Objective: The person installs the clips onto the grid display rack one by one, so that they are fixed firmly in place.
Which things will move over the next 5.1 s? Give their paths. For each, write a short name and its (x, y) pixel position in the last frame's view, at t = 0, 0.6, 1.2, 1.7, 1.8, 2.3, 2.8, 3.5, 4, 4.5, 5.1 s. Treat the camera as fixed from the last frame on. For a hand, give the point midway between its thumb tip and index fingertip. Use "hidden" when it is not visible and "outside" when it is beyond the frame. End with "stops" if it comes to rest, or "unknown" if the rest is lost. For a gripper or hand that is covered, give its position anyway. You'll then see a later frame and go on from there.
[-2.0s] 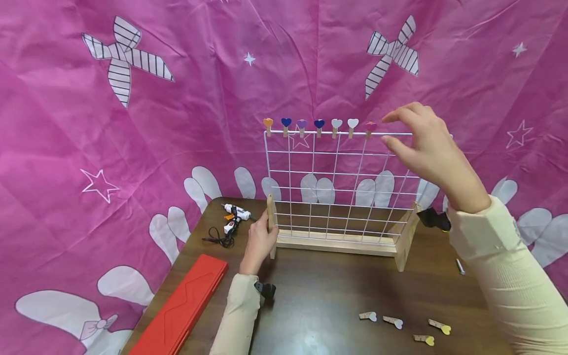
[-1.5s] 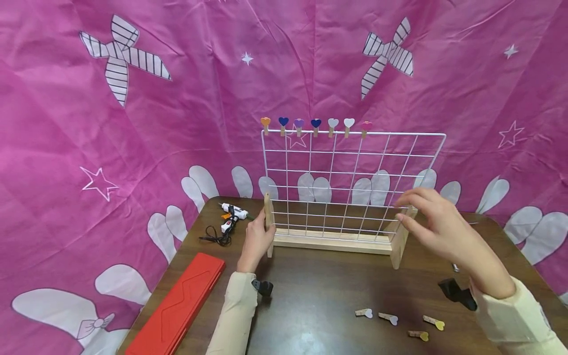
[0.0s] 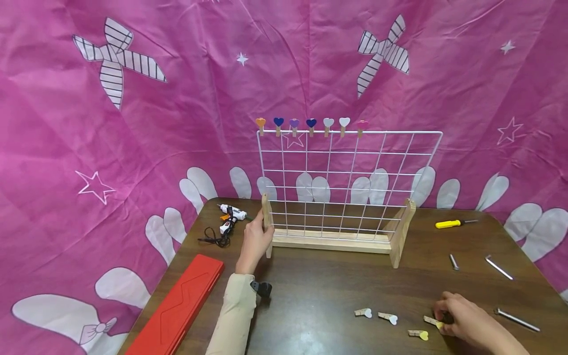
yellow heart wooden clip: (434, 322) (414, 274) (392, 193) (385, 130) (383, 127) stops
white heart wooden clip: (388, 318) (388, 318) (388, 318) (388, 318) (388, 318) (388, 318) (388, 318) (388, 318) (388, 318) (388, 316) (385, 284)
right hand: (438, 329) (419, 276) (396, 192) (388, 133) (383, 128) (378, 125) (378, 127) (393, 237) (388, 306) (391, 318) (388, 284)

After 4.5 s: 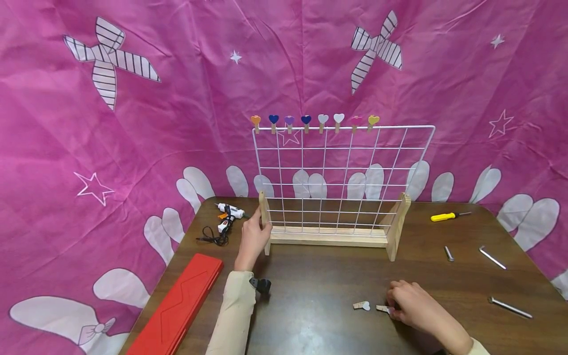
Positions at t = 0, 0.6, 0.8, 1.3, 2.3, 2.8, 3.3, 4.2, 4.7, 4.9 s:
white heart wooden clip: (385, 310) (381, 278) (388, 243) (398, 170) (389, 121) stops
white heart wooden clip: (362, 306) (362, 306) (362, 306) (362, 306) (362, 306) (362, 306) (362, 306) (361, 307) (361, 300) (367, 276)
right hand: (388, 312) (384, 278) (392, 243) (406, 166) (391, 119) (400, 137) (373, 235) (364, 312) (365, 302) (368, 275)

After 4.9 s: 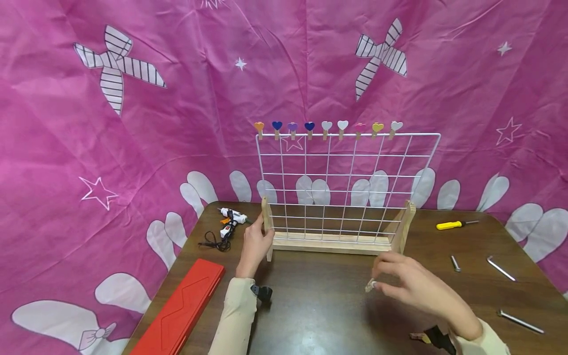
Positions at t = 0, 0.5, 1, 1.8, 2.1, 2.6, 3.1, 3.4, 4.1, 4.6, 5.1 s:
white heart wooden clip: (371, 285) (404, 191) (416, 127) stops
yellow heart wooden clip: (420, 337) (420, 337) (420, 337) (420, 337) (420, 337) (420, 337) (420, 337) (421, 337) (420, 333) (415, 274) (431, 163)
right hand: (372, 284) (407, 189) (424, 125) (427, 132) (432, 182) (437, 268) (427, 328) (425, 341) (426, 339) (417, 272) (438, 161)

